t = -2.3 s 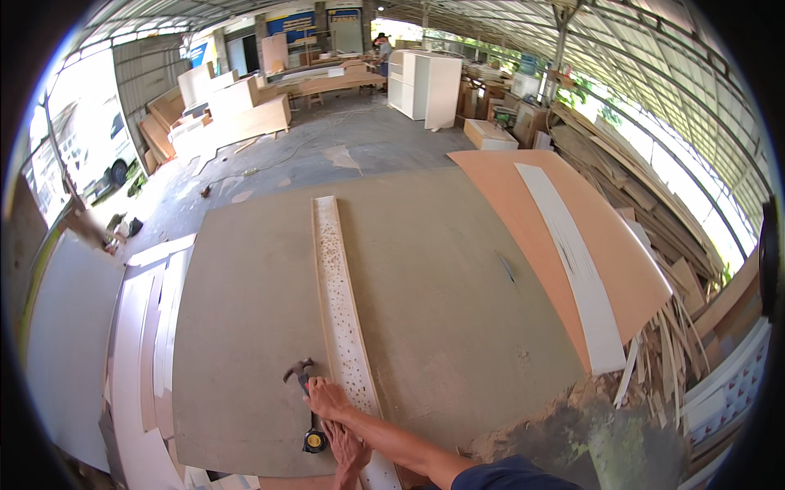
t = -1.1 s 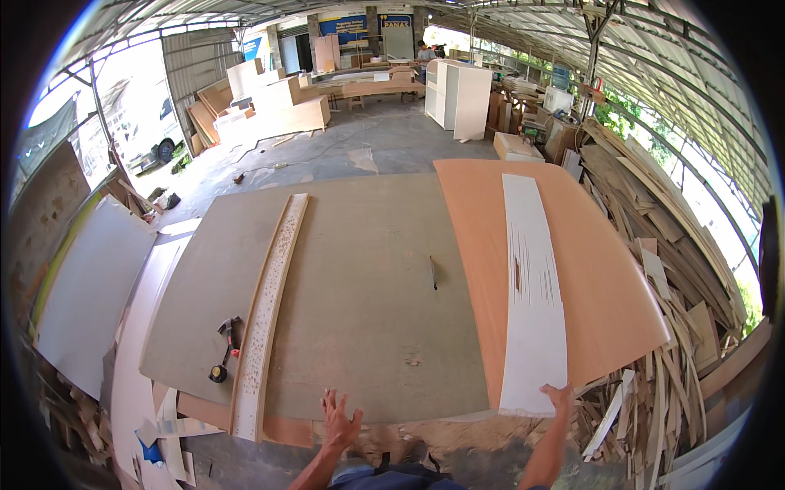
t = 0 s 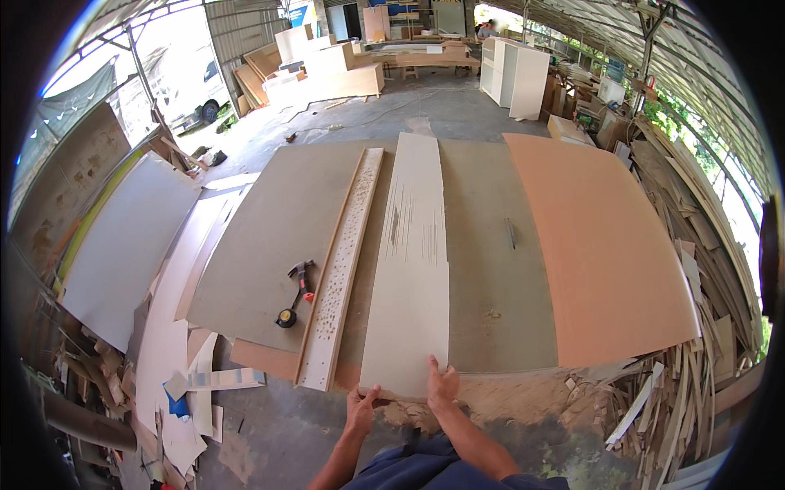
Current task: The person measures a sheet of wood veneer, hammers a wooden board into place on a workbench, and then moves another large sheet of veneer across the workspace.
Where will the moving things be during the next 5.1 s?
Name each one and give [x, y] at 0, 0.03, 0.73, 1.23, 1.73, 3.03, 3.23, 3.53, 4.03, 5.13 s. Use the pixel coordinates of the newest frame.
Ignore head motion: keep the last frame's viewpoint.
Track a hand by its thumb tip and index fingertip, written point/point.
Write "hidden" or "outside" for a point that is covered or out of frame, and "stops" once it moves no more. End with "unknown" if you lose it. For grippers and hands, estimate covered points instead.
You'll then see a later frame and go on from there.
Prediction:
long white laminate strip: [413, 257] [408, 259] [394, 265] [392, 263] [386, 236] stops
orange wood veneer sheet: [604, 245] [604, 245] [604, 245] [604, 245] [604, 245] [599, 258] [601, 264] [604, 271] [602, 270] [616, 266]
left hand: [377, 387]/[381, 387] [372, 387]/[376, 387] [349, 390]/[351, 393] [338, 383]/[341, 387] [470, 394]/[474, 398] [578, 375]/[571, 383] [592, 387]/[584, 395] [594, 398]/[592, 403] [623, 388]/[623, 388] [614, 385]/[611, 384]
right hand: [431, 359]/[441, 367] [427, 362]/[438, 369] [397, 373]/[414, 363] [408, 374]/[413, 367] [562, 418]/[559, 419] [676, 342]/[676, 344] [678, 349]/[678, 350] [677, 359]/[672, 357] [648, 355]/[641, 354] [683, 346]/[681, 347]

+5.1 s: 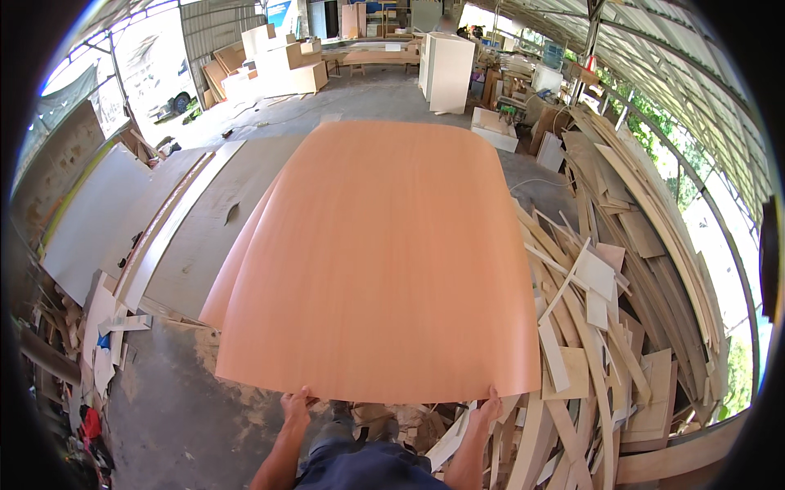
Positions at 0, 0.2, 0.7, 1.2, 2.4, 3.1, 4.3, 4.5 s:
orange wood veneer sheet: [386, 255] [386, 256] [393, 261] [395, 282] [459, 284] [422, 302] [350, 404] [343, 417]
left hand: [305, 387]/[305, 385] [303, 389]/[303, 387] [296, 379]/[297, 379] [302, 361]/[304, 358] [353, 272]/[339, 258] [310, 412]/[311, 405] outside outside
right hand: [499, 387]/[497, 386] [496, 401]/[497, 401] [528, 410]/[524, 407] [569, 431]/[571, 428] outside [328, 432]/[326, 426] outside outside

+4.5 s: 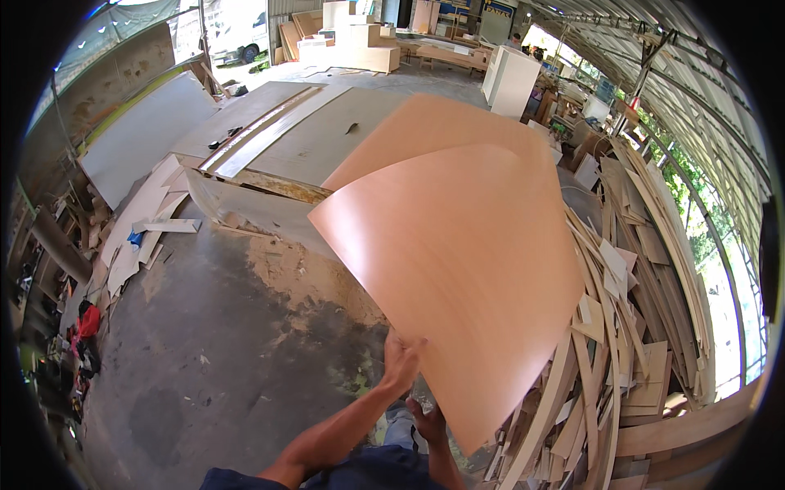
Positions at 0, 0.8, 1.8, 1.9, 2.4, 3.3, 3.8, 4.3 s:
orange wood veneer sheet: [456, 269] [416, 272] [291, 237] [285, 236] [276, 233] [277, 233] [279, 220] [329, 255]
left hand: [425, 336]/[420, 321] [271, 286]/[271, 263] [185, 214]/[191, 199] [182, 215]/[190, 201] [177, 220]/[184, 211] [193, 239]/[194, 239] [244, 179]/[245, 168] unknown
right hand: [415, 402]/[437, 383] [531, 357]/[529, 352] [442, 394]/[442, 389] [425, 394]/[425, 389] [357, 399]/[365, 395] [329, 407]/[343, 407] [324, 424]/[346, 425] [339, 434]/[359, 439]

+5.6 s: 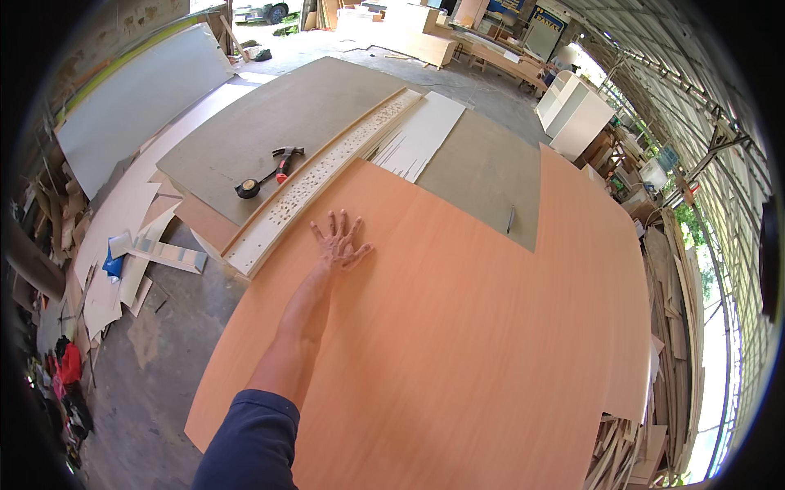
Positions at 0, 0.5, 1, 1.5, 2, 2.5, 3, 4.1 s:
orange wood veneer sheet: [417, 343] [416, 338] [415, 331] [428, 300] [447, 270] [470, 267] [465, 268] [472, 238]
right hand: outside outside outside outside outside [497, 486]/[496, 485] [485, 480]/[487, 479] [527, 397]/[522, 401]

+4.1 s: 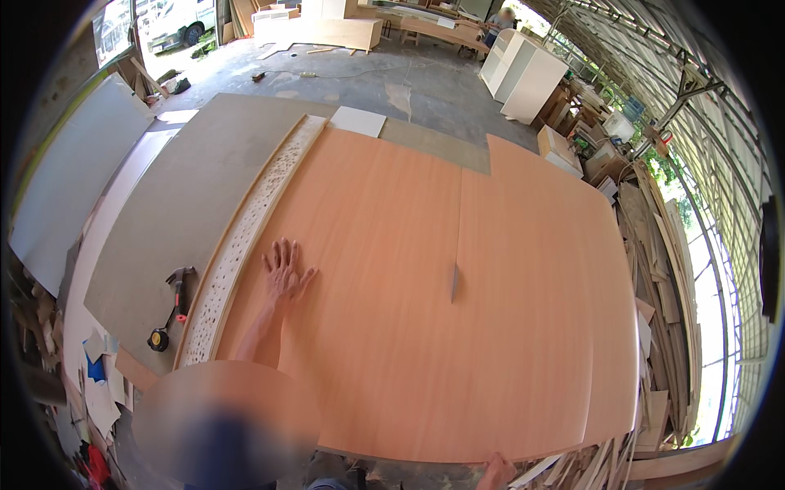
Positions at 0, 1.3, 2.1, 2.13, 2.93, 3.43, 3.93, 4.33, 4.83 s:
orange wood veneer sheet: [417, 288] [417, 230] [420, 228] [419, 228] [432, 207] [534, 242] [549, 295] [557, 321] [563, 335]
orange wood veneer piece: hidden hidden hidden hidden hidden [384, 200] [387, 187] [396, 136] [395, 119]
right hand: [497, 452]/[492, 457] [515, 377]/[515, 381] [510, 363]/[512, 368] [510, 363]/[512, 368] [513, 320]/[513, 324] [549, 344]/[548, 347] [547, 378]/[545, 382] [537, 377]/[536, 380] [537, 383]/[537, 385]

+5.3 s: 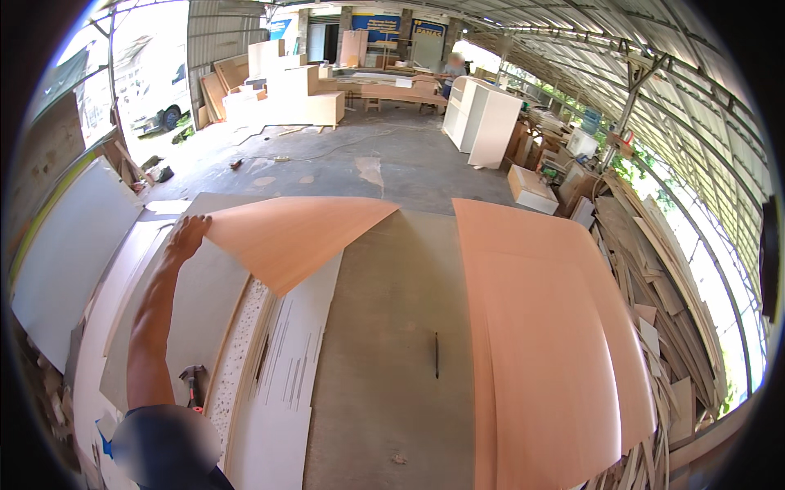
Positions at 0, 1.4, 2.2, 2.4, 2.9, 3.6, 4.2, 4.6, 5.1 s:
orange wood veneer sheet: [549, 367] [549, 386] [571, 435] [594, 444] [610, 459] [588, 448] outside outside outside
orange wood veneer piece: [294, 233] [225, 255] [211, 260] stops
left hand: [200, 230]/[206, 221] [150, 330]/[142, 314] outside outside outside [480, 456]/[482, 459] outside outside outside
right hand: [535, 424]/[537, 425] outside outside outside outside outside outside outside outside

